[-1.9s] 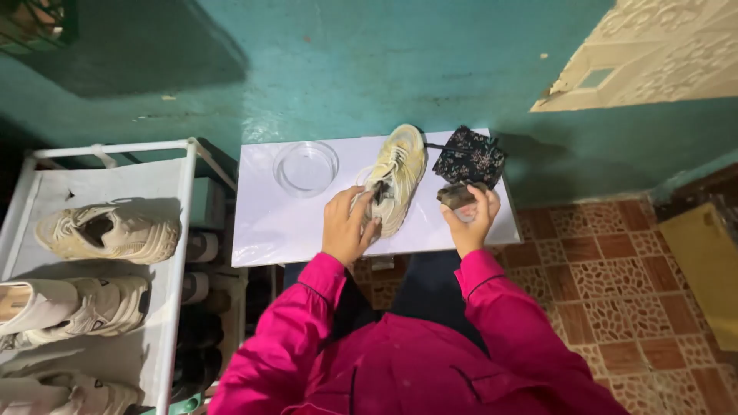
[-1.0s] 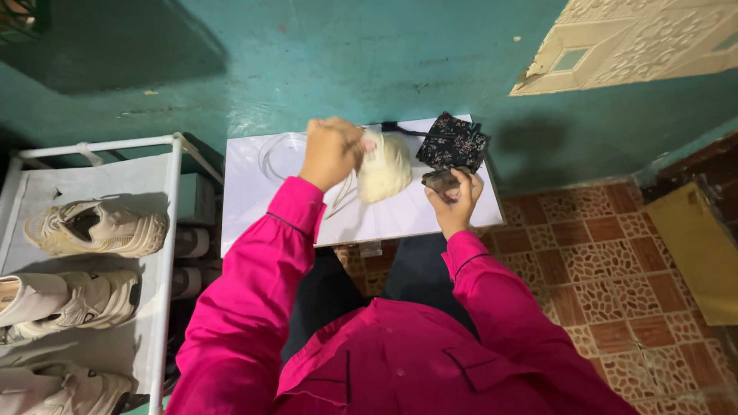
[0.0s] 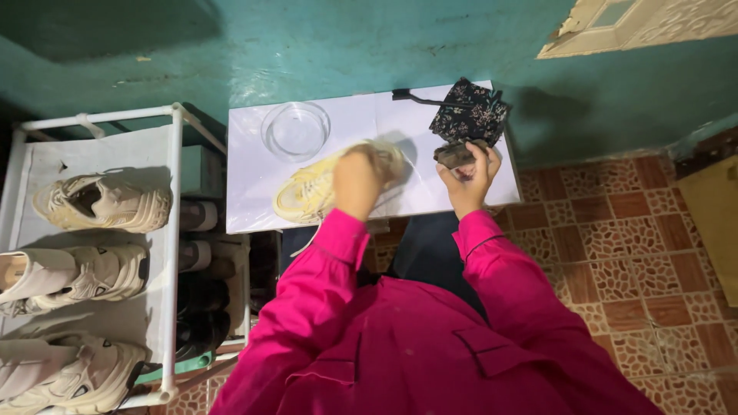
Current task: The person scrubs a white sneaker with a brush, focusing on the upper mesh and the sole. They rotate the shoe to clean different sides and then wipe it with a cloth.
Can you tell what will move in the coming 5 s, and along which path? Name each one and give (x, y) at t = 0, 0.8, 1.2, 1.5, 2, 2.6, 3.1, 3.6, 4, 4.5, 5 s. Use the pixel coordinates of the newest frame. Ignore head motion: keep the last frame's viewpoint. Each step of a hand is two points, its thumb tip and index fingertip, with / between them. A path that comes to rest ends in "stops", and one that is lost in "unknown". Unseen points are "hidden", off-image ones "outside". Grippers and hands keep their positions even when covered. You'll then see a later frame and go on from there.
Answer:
wooden scrub brush: (459, 153) (458, 153) (455, 154) (453, 133) (294, 111) (287, 122) (293, 119) (281, 107) (397, 104) (434, 145) (417, 146)
left hand: (376, 158)/(373, 160) (377, 238)/(388, 221) (300, 211)/(293, 202) (254, 187)/(236, 175) (250, 184)/(247, 179) (254, 186)/(250, 183) (255, 187)/(250, 184) (250, 189)/(251, 184) (255, 187)/(251, 183) (366, 182)/(364, 176) (394, 213)/(380, 166)
right hand: (438, 163)/(468, 141) (441, 165)/(468, 143) (441, 163)/(468, 143) (436, 139)/(460, 121) (282, 136)/(292, 98) (277, 145)/(285, 97) (288, 139)/(291, 93) (268, 127)/(286, 86) (381, 108)/(406, 82) (427, 153)/(451, 129) (406, 158)/(430, 126)

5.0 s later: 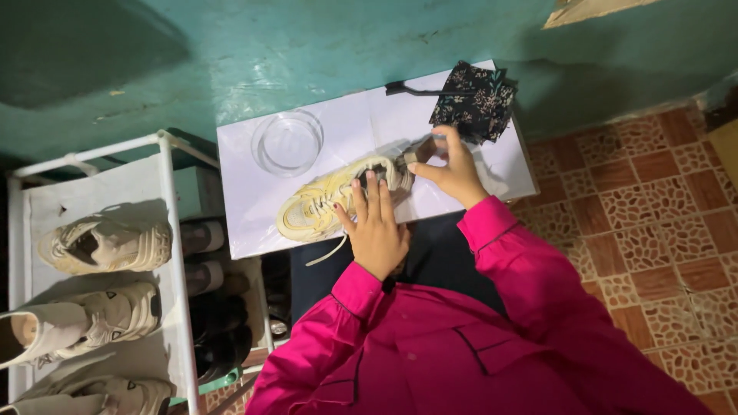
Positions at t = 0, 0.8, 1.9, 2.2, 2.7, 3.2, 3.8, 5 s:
wooden scrub brush: (420, 153) (413, 162) (409, 189) (408, 184) (393, 199) (401, 187) (413, 188) (417, 174)
left hand: (402, 228)/(382, 181) (391, 234)/(382, 203) (375, 227)/(364, 179) (383, 241)/(367, 180) (386, 237)/(366, 181) (383, 234)/(369, 178) stops
right hand: (408, 168)/(431, 130) (411, 189)/(425, 140) (421, 225)/(418, 160) (412, 216)/(419, 155) (396, 238)/(406, 176) (404, 219)/(403, 160) (417, 222)/(413, 166) (423, 209)/(406, 149)

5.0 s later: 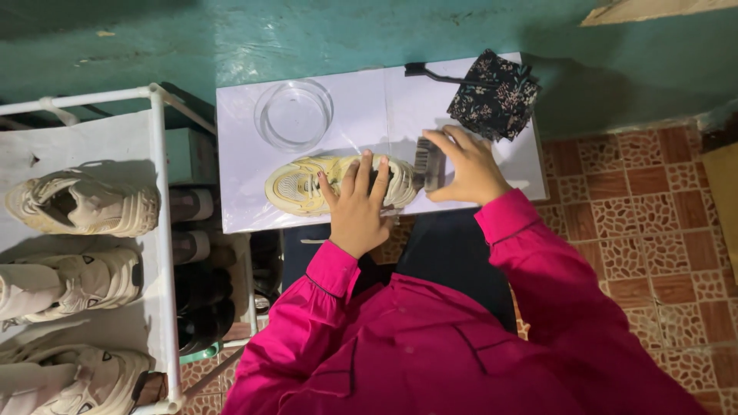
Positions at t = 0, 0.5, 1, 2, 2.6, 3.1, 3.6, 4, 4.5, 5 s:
wooden scrub brush: (430, 161) (428, 156) (423, 155) (425, 168) (423, 167) (423, 172) (418, 188) (425, 168) (416, 163) (414, 165)
right hand: (432, 198)/(422, 133) (430, 189)/(426, 124) (411, 184)/(425, 130) (425, 178)/(434, 149) (424, 177)/(433, 150) (422, 184)/(433, 154) (416, 204)/(427, 168) (426, 176)/(435, 150) (423, 174)/(430, 146) (420, 180)/(425, 149)

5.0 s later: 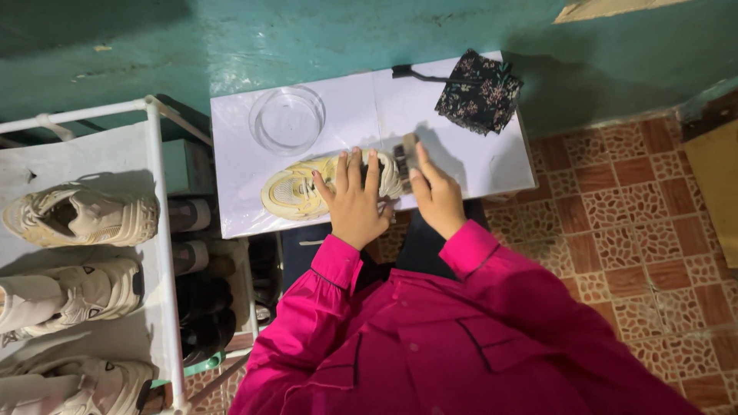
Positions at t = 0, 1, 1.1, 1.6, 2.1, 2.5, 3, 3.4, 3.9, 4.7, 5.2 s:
wooden scrub brush: (407, 160) (418, 154) (417, 147) (416, 157) (410, 163) (415, 161) (409, 160) (413, 159) (408, 160) (414, 160) (414, 163)

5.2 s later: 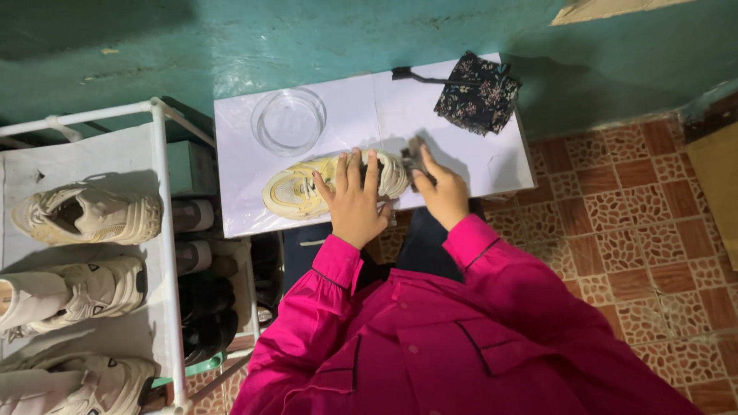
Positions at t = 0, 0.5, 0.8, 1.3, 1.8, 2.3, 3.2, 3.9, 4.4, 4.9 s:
wooden scrub brush: (414, 163) (410, 159) (412, 164) (426, 150) (415, 166) (417, 156) (419, 159) (410, 167) (419, 165) (414, 174)
right hand: (415, 173)/(421, 147) (409, 173)/(419, 142) (410, 178)/(421, 148) (427, 161)/(437, 136) (416, 178)/(426, 150) (415, 173)/(425, 144) (420, 174)/(431, 142) (409, 180)/(418, 146) (422, 174)/(427, 149) (414, 186)/(423, 152)

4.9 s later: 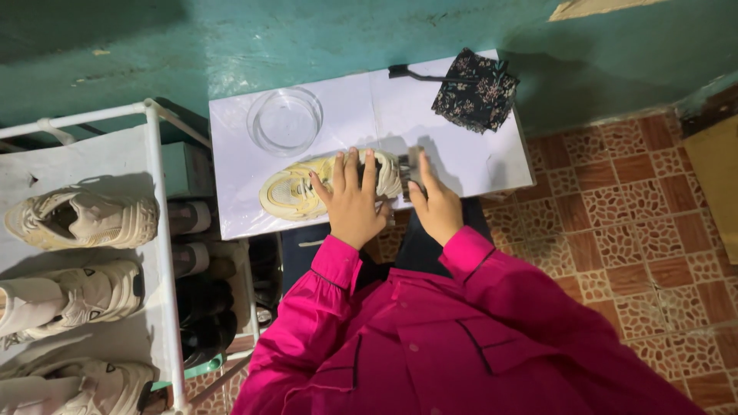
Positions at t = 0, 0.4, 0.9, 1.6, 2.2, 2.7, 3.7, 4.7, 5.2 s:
right hand: (411, 186)/(420, 152) (410, 185)/(425, 148) (405, 197)/(414, 155) (412, 182)/(421, 150) (416, 184)/(420, 149) (411, 195)/(417, 156) (409, 200)/(407, 162) (412, 183)/(415, 147) (411, 186)/(409, 151)

